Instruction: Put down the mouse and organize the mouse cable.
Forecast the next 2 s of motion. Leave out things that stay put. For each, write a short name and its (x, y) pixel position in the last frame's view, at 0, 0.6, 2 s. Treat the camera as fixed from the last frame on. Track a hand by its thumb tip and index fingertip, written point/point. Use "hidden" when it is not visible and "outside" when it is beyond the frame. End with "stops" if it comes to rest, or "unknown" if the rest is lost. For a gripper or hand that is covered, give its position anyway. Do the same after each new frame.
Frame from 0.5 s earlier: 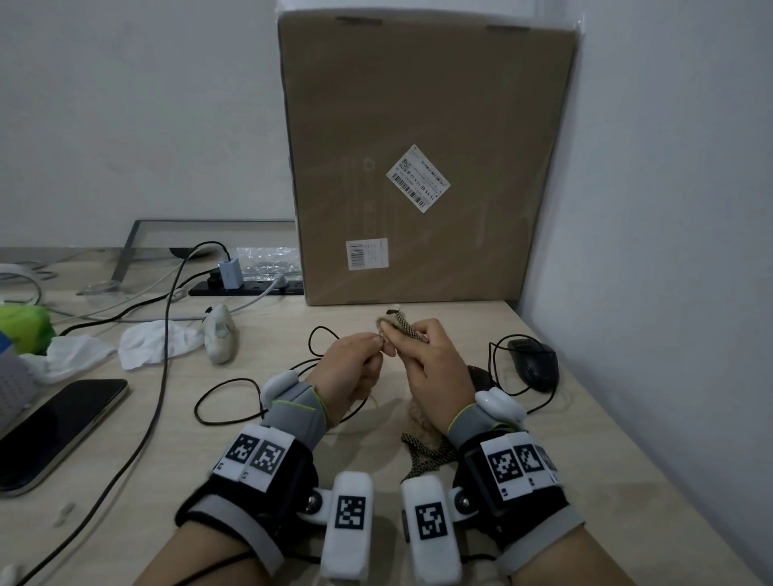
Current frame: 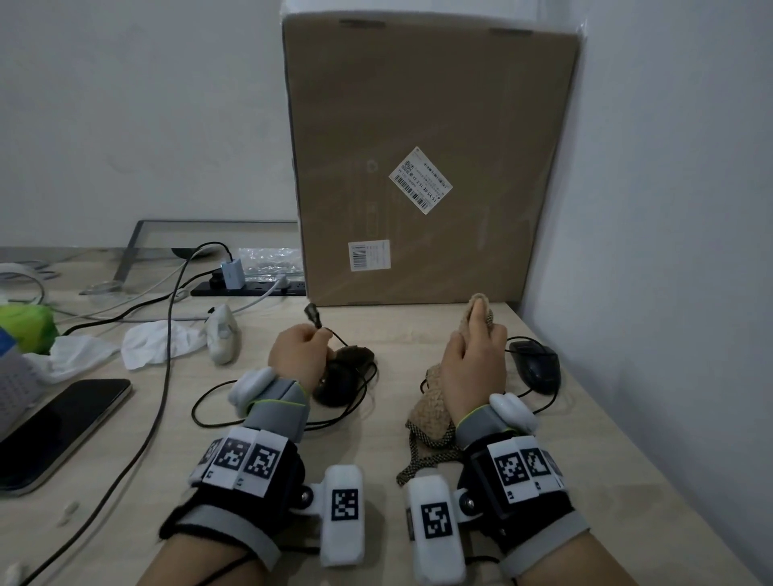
black wired mouse: (344, 375) (347, 371) (413, 363)
tan knitted cloth: (435, 408) (466, 367) (484, 407)
left hand: (324, 329)/(334, 343) (352, 367)/(334, 352) (414, 364)/(400, 354)
right hand: (460, 332)/(482, 294) (452, 308)/(493, 260) (465, 376)/(479, 324)

